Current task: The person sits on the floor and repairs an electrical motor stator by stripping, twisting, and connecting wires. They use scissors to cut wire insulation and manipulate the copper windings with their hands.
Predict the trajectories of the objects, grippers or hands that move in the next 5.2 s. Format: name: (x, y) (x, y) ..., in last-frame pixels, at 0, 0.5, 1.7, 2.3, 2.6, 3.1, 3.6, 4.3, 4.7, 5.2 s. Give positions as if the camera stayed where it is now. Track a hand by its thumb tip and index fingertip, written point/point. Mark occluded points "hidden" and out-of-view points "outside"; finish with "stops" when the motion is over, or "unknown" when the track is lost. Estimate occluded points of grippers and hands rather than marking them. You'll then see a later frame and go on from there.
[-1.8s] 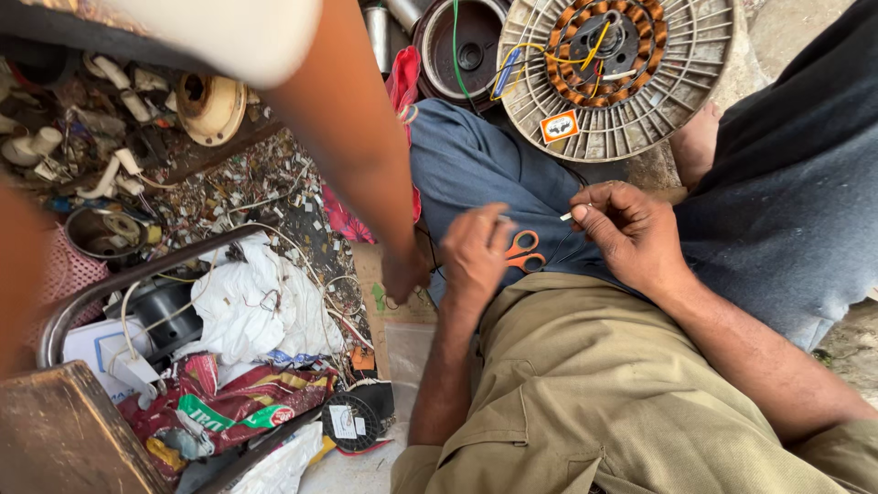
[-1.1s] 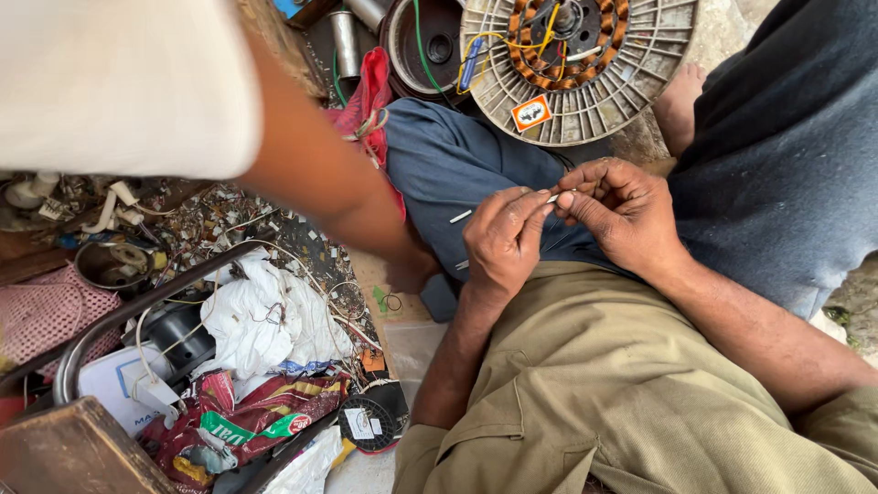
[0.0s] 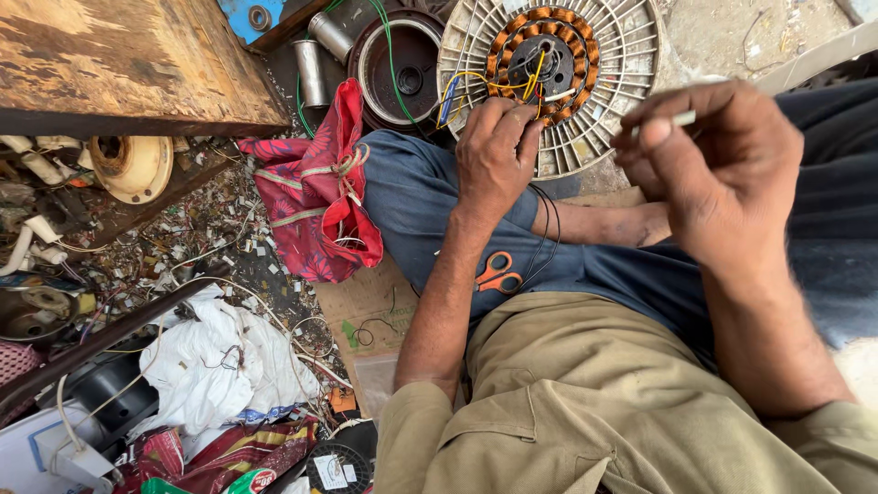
yellow lead wire: (531, 82) (518, 85) (527, 83) (501, 77) stops
left hand: (540, 123)/(531, 107) (534, 120)/(528, 108) (526, 115)/(522, 108) (514, 129)/(511, 122) (522, 139)/(518, 120) (538, 135)/(540, 120) (537, 135)/(530, 126) (533, 139)/(521, 111) (529, 132)/(524, 130) (529, 138)/(522, 135)
right hand: (660, 126)/(663, 124) (586, 115)/(588, 98) (551, 131)/(549, 110) (546, 129)/(544, 111) (559, 132)/(559, 125) (588, 187)/(595, 177) (546, 226)/(547, 212) (542, 200)/(543, 187) (542, 190)/(542, 178) (540, 188)/(540, 172)

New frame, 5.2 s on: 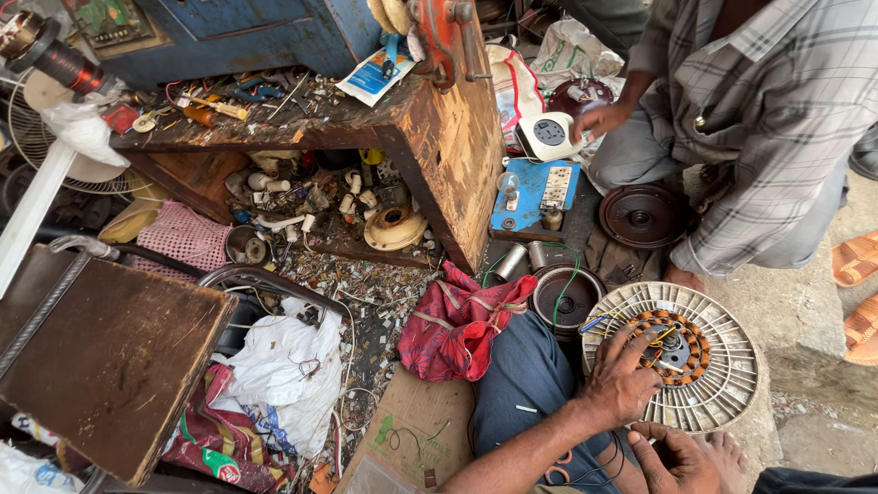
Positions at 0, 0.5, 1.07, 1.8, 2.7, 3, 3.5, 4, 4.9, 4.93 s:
left hand: (656, 393)/(652, 386) (652, 393)/(648, 387) (648, 387)/(652, 384) (661, 394)/(663, 377) (509, 347)/(515, 339) (503, 350)/(508, 342) (507, 352)/(512, 345) (506, 349)/(512, 341) (498, 339)/(504, 328) (503, 338)/(508, 326)
right hand: (634, 437)/(641, 427) (631, 436)/(636, 429) (631, 439)/(637, 431) (639, 442)/(645, 434) (677, 450)/(687, 434) (658, 430)/(666, 419) (640, 415)/(642, 406) (646, 420)/(648, 413) (699, 460)/(700, 455) (704, 465)/(705, 460)

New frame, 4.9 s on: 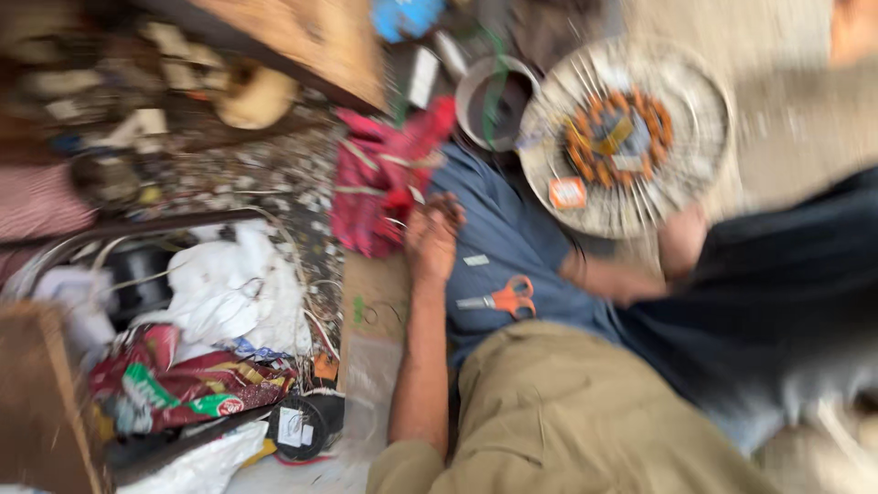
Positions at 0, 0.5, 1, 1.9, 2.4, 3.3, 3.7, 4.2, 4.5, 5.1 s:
yellow lead wire: (613, 136) (613, 136) (650, 146) (649, 147) (654, 156) stops
left hand: (438, 216)/(441, 200) (620, 200)/(616, 182) (639, 162)/(632, 151) (640, 160)/(653, 151) (647, 168)/(652, 159) (647, 169)/(647, 162) stops
right hand: (668, 288)/(669, 282) (753, 207)/(752, 201) unknown

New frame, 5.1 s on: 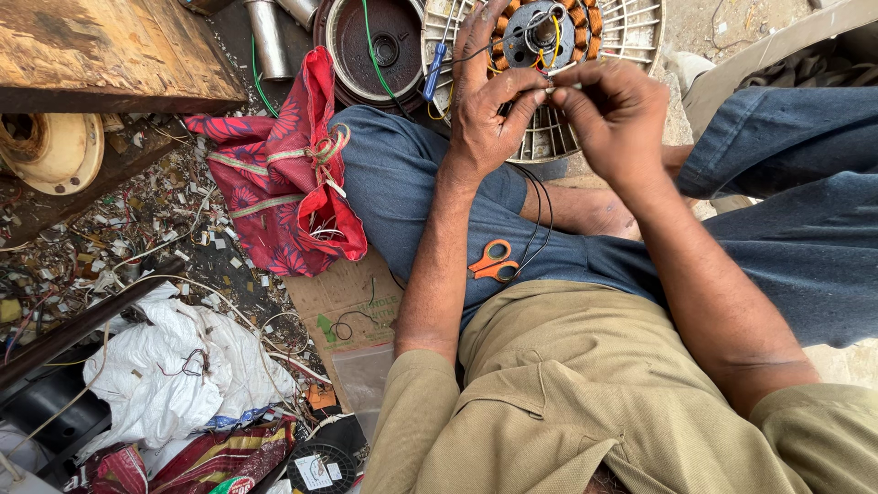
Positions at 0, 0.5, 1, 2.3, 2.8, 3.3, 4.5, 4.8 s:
short white insulation sleeve: (551, 91) (567, 75) (566, 72) (562, 66) hidden hidden hidden hidden
left hand: (546, 93)/(541, 87) (535, 83)/(543, 76) (542, 75)/(550, 63) (540, 67)/(545, 58) (556, 80)/(557, 67) (556, 79)/(555, 74) (548, 85)/(543, 75) (531, 85)/(529, 76)
right hand: (561, 88)/(564, 83) (582, 74)/(582, 67) (578, 74)/(581, 65) (574, 72)/(580, 55) (572, 80)/(578, 69) (574, 76)/(575, 75) (571, 92)/(578, 81) (575, 83)/(573, 69)

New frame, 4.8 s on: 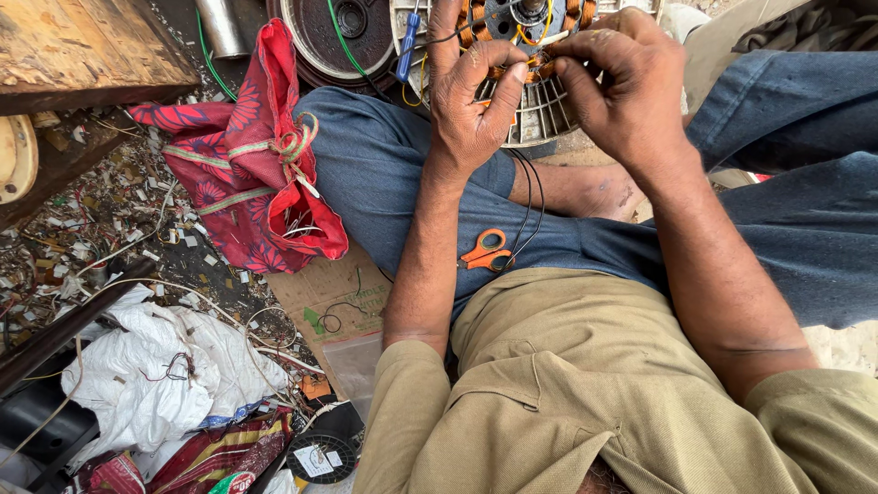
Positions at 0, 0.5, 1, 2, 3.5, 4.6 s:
left hand: (520, 70)/(517, 60) (514, 75)/(511, 63) (518, 76)/(516, 68) (548, 81)/(545, 60) (547, 77)/(547, 57) (538, 83)/(529, 77)
right hand: (569, 66)/(566, 50) (543, 68)/(546, 56) (583, 55)/(570, 46) (569, 216)/(563, 196) stops

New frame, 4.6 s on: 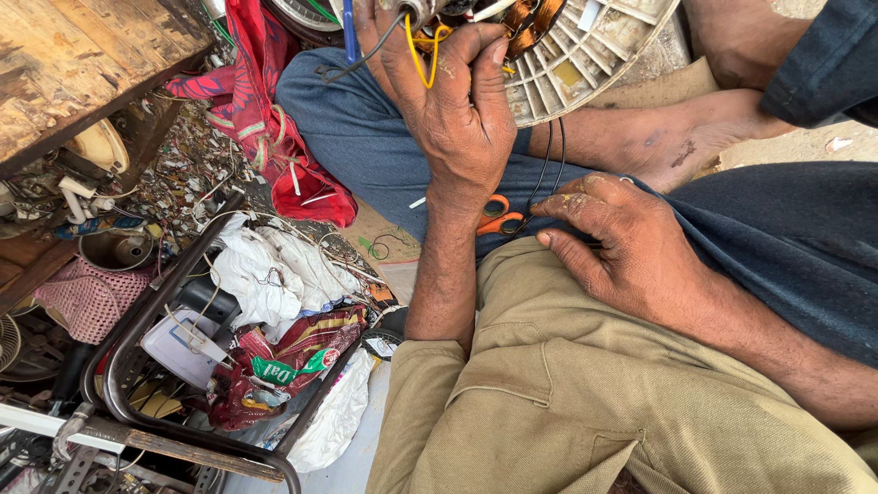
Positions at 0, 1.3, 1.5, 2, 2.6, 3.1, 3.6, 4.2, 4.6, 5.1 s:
yellow lead wire: (425, 69) (425, 73) (424, 73) (423, 70) (423, 70) (423, 70) (423, 70) (480, 75) (466, 55) (458, 58)
left hand: (499, 42)/(487, 30) (505, 49)/(515, 18) (506, 48)/(522, 12) (498, 56)/(507, 14) (493, 48)/(458, 22) (460, 48)/(432, 36) (400, 83)/(376, 74) (444, 106)/(417, 101) (425, 96)/(399, 88) (440, 86)/(409, 83)
right hand: (544, 243)/(541, 214) (543, 244)/(540, 213) (543, 243)/(539, 210) (540, 241)/(536, 209) (532, 234)/(532, 203) (523, 225)/(527, 196) (484, 143)/(463, 109) (490, 106)/(499, 104) (486, 76)/(469, 55) (479, 84)/(434, 64)

